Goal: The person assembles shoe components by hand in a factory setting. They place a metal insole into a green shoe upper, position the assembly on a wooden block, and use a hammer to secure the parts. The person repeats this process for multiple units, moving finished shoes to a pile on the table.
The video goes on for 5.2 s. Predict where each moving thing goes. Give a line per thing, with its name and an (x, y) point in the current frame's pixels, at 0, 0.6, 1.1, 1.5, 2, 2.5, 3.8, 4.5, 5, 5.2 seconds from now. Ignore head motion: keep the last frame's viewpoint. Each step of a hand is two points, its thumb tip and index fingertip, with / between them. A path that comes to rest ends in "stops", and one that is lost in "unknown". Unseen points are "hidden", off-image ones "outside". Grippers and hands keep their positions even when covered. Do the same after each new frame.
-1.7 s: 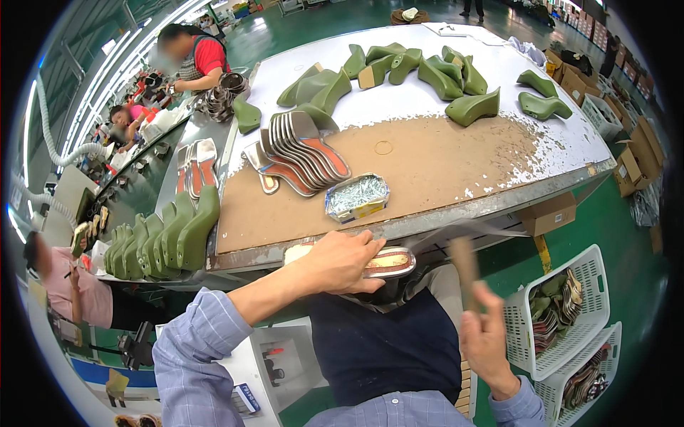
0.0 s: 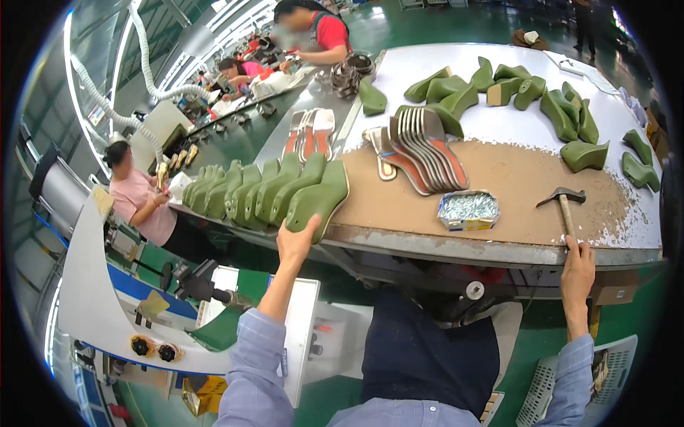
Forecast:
hammer with wooden handle: (565, 213) (568, 216) (525, 239) (460, 254) (494, 278) (468, 241) (573, 208) stops
green shoe last with insole: (318, 200) (336, 187) (356, 199) (385, 207) (390, 209) (379, 184) (317, 197) stops
orange and grey insole: (323, 132) (323, 132) (323, 132) (323, 132) (323, 132) (323, 132) (321, 127) (352, 140) (354, 163) (340, 184)
left hand: (322, 217)/(301, 211) (338, 215)/(314, 183) (347, 181)/(362, 185) (370, 184)/(392, 190) (373, 189)/(395, 196) (394, 221)/(362, 178) (320, 142)/(310, 132) (307, 173)/(312, 164) (383, 210)/(347, 186) (340, 210)/(342, 202)
right hand: (573, 255)/(572, 239) (575, 256)/(573, 240) (513, 297)/(533, 267) (446, 308)/(456, 291) (456, 321)/(480, 305) (476, 299)/(485, 266) (575, 253)/(581, 235) (568, 162)/(575, 149) (563, 122)/(575, 117) (555, 130)/(569, 117)

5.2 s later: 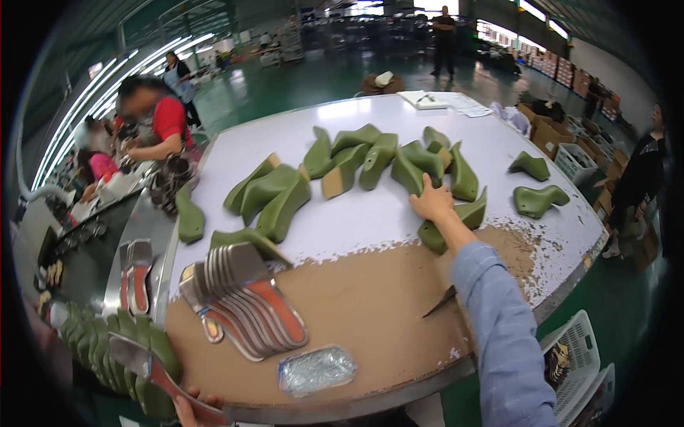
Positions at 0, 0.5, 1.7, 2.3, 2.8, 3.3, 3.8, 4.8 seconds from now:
hammer with wooden handle: (445, 299) (445, 299) (445, 299) (445, 299) (445, 299) (467, 312) (459, 387) outside
green shoe last: (407, 174) (350, 247) outside outside outside outside outside outside
orange and grey insole: (162, 379) (240, 414) outside outside outside outside outside outside
left hand: (179, 397)/(180, 380) (260, 409)/(248, 388) (246, 426)/(235, 410) (319, 348)/(316, 343) (334, 415)/(330, 405) outside outside outside
right hand: (411, 198)/(427, 172) (365, 262)/(376, 239) outside outside outside (471, 348)/(476, 328) (480, 423)/(482, 401) outside

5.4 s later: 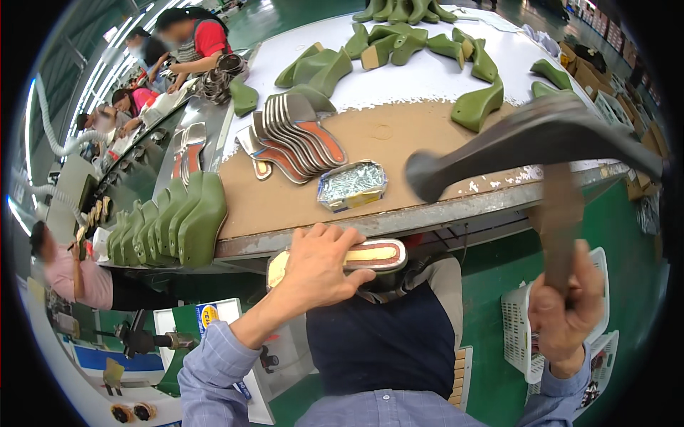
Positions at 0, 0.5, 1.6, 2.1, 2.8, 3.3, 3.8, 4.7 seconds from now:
hammer with wooden handle: (558, 197) (508, 237) (417, 241) (483, 160) (493, 150) stops
green shoe last: (342, 272) (341, 274) (336, 274) (236, 210) (239, 199) stops
green shoe last: (478, 106) (478, 106) (478, 106) (478, 106) (478, 106) (480, 104) (439, 112) (353, 268)
orange and grey insole: (347, 257) (345, 258) (331, 263) hidden hidden hidden hidden hidden
orange and grey insole: (318, 131) (318, 131) (318, 131) (318, 131) (329, 93) (551, 138) (501, 94) (338, 256)
left hand: (368, 276)/(357, 243) (370, 273)/(358, 242) (372, 280)/(363, 243) (242, 238)/(227, 237) (246, 203)/(228, 184) (465, 128)/(453, 99) (450, 102)/(431, 96) (351, 177)/(357, 167)
right hand: (516, 298)/(543, 254) (491, 294)/(497, 256) (473, 270)/(463, 241) (485, 196)/(485, 176) (340, 113)/(348, 120) (544, 175)/(530, 159) (479, 143)/(478, 139) (383, 272)/(373, 238)

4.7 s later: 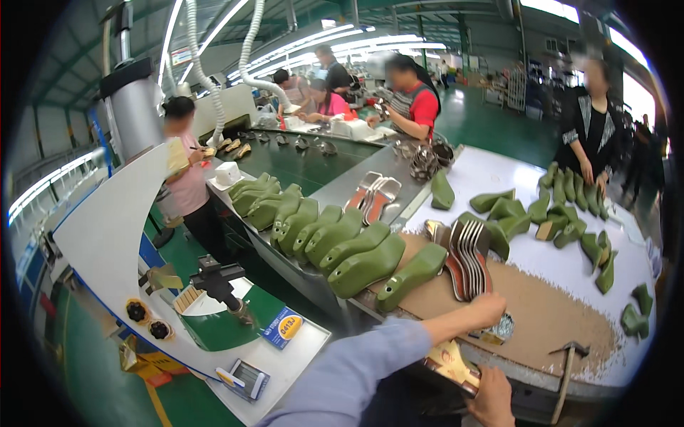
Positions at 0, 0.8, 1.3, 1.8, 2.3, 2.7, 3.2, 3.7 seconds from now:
hammer with wooden handle: (566, 376) (566, 376) (566, 376) (573, 368) (539, 414) (535, 414) (547, 416) (526, 397)
green shoe last: (449, 379) (453, 381) (469, 372) (469, 374) (466, 374) (468, 377) (465, 377) (461, 376)
orange and grey insole: (451, 365) (454, 367) (470, 363) (469, 365) (466, 365) (471, 372) (468, 371) (464, 368)
left hand: (488, 318)/(496, 314) (513, 337)/(516, 331) (484, 376)/(486, 371) (481, 386)/(481, 383) (480, 387)/(478, 381) (458, 392)/(481, 369) stops
right hand: (463, 394)/(478, 368) (464, 397)/(479, 372) (483, 400)/(513, 366) (555, 399)/(568, 381) outside/(536, 422) outside/(534, 422) outside outside/(544, 412)

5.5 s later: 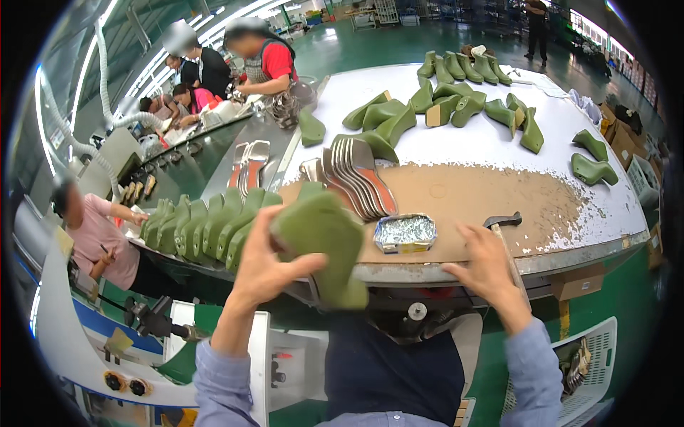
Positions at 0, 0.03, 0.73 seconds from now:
green shoe last: (321, 243) (313, 241) (319, 229)
small box of nails: (405, 234) (405, 234) (423, 210)
left hand: (332, 266)/(313, 223) (309, 253)/(283, 219) (326, 265)/(301, 272)
right hand: (454, 265)/(465, 227) (432, 261)/(446, 218) (447, 217)/(448, 189)

